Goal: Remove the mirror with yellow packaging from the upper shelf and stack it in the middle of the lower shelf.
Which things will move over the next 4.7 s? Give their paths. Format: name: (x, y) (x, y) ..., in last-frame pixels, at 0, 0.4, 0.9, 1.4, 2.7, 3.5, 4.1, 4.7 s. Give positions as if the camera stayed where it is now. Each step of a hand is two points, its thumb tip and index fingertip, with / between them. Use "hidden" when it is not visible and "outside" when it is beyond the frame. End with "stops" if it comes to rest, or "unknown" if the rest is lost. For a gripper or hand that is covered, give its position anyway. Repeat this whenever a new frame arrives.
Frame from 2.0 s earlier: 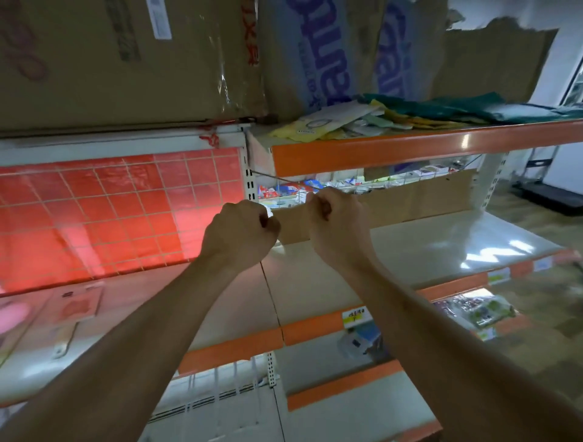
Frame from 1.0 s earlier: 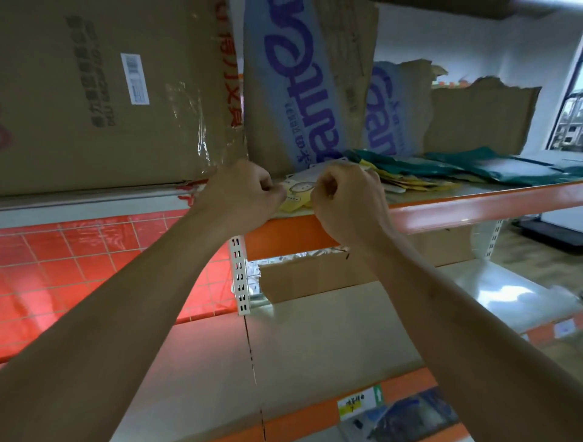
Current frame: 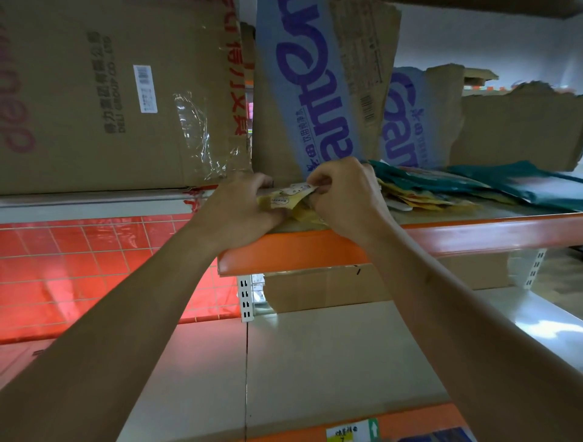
mirror in yellow packaging: (293, 194) (293, 185) (265, 162) (175, 184) (127, 283) (165, 360) (180, 349) (140, 417)
left hand: (289, 207)/(277, 177) (269, 181)/(266, 194) (220, 163)/(205, 190) (209, 192)/(220, 187) (109, 279)/(125, 267) (115, 359)/(138, 350) (125, 371)/(145, 366) (106, 408)/(113, 420)
right hand: (316, 191)/(308, 176) (313, 188)/(314, 166) (290, 167)/(291, 174) (215, 222)/(203, 212) (138, 295)/(139, 285) (222, 326)/(222, 321) (230, 323)/(225, 309) (185, 355)/(175, 356)

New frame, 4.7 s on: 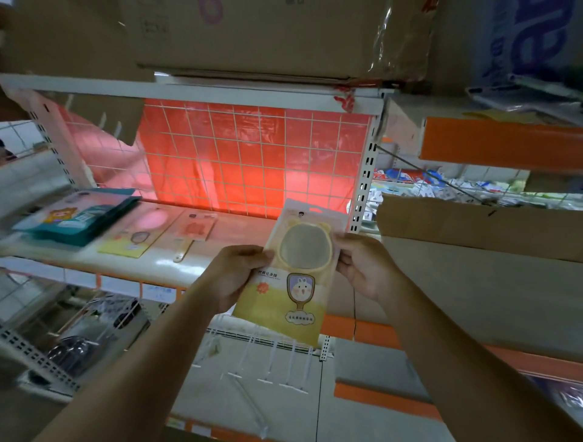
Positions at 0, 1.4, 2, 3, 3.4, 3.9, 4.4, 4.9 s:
mirror in yellow packaging: (295, 272) (209, 230) (177, 223) (124, 223) (130, 227) stops
left hand: (273, 257)/(276, 267) (205, 220)/(199, 226) (176, 214)/(167, 217) (126, 216)/(131, 216) (128, 223)/(128, 225) (131, 221)/(132, 222) (133, 218)/(130, 218) (133, 223)/(132, 224)
right hand: (329, 238)/(322, 236) (248, 224)/(245, 219) (219, 219)/(217, 218) (158, 226)/(153, 219) (165, 228)/(176, 221) (159, 226)/(173, 218) (155, 228)/(169, 217) (161, 229)/(169, 223)

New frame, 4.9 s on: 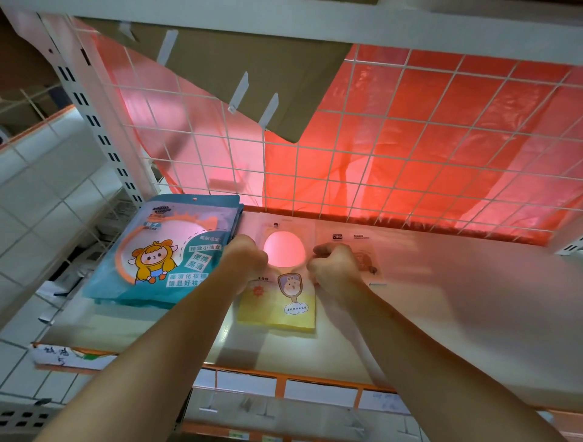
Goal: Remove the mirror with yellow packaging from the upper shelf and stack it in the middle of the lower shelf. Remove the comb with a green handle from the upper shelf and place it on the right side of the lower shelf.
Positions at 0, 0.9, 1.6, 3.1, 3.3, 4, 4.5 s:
mirror in yellow packaging: (281, 272) (284, 273) (304, 291) hidden hidden hidden hidden
left hand: (258, 256)/(253, 256) (275, 259)/(263, 250) (442, 275)/(419, 281) unknown
right hand: (310, 267)/(310, 252) (313, 276)/(311, 258) (514, 297)/(518, 327) unknown

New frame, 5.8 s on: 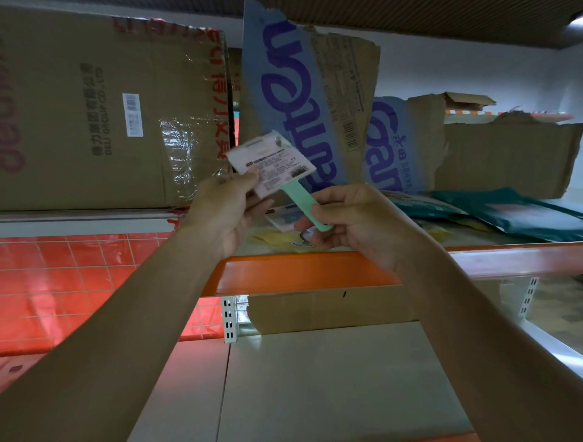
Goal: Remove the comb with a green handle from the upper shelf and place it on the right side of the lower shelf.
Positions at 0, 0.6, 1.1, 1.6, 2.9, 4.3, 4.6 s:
comb with green handle: (282, 175) (206, 178) (101, 245) (11, 326) (38, 368) (14, 385) (14, 391)
left hand: (259, 171)/(263, 173) (175, 186)/(177, 188) (50, 249)/(59, 250) outside (16, 344)/(36, 339) outside outside
right hand: (309, 210)/(298, 207) (232, 194)/(209, 223) (111, 244)/(96, 261) (11, 339)/(3, 350) (18, 337)/(12, 355) (28, 373)/(33, 372) (28, 382)/(19, 380)

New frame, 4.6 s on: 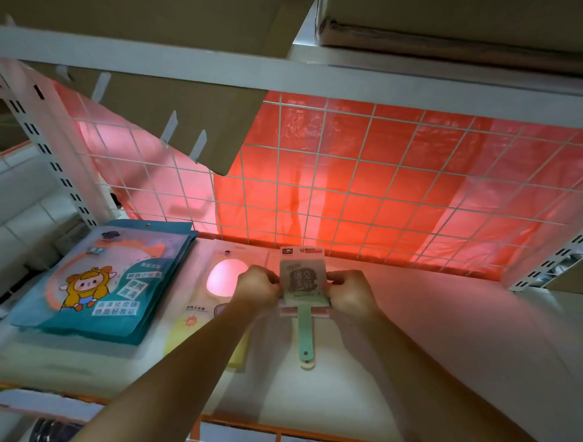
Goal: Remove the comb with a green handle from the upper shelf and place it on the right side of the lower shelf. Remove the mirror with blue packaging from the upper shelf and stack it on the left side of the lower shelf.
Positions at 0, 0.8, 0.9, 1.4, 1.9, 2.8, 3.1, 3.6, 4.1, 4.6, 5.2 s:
comb with green handle: (303, 294) (318, 304) (319, 306) (319, 307) (320, 308) (332, 300) (332, 300) hidden hidden hidden hidden
left hand: (276, 286)/(284, 290) (291, 299)/(300, 301) (292, 300)/(301, 301) (292, 302)/(300, 303) (295, 294)/(301, 301) (505, 302)/(477, 299) outside unknown
right hand: (320, 290)/(308, 285) (336, 312)/(326, 304) (338, 312)/(330, 306) (341, 313)/(330, 306) (350, 309)/(339, 303) outside outside unknown

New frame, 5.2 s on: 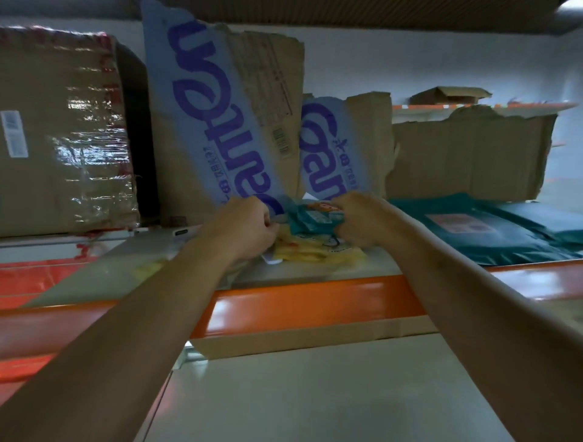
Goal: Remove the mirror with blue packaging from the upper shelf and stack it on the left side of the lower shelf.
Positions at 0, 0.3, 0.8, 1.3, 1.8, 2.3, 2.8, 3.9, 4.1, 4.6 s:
mirror in teal-blue cartoon packaging: (312, 216) (306, 210) (262, 217) (244, 210) (249, 226) (185, 256) (0, 348) outside outside outside
left hand: (279, 221)/(267, 235) (280, 211)/(270, 231) (244, 212)/(248, 209) (202, 219)/(201, 211) (168, 222)/(174, 221) (74, 259)/(91, 264) outside outside outside outside
right hand: (339, 227)/(335, 215) (334, 202)/(326, 203) (264, 244)/(256, 218) (284, 215)/(291, 226) (293, 225)/(294, 213) (232, 234)/(233, 231) (32, 314)/(6, 338) outside outside outside

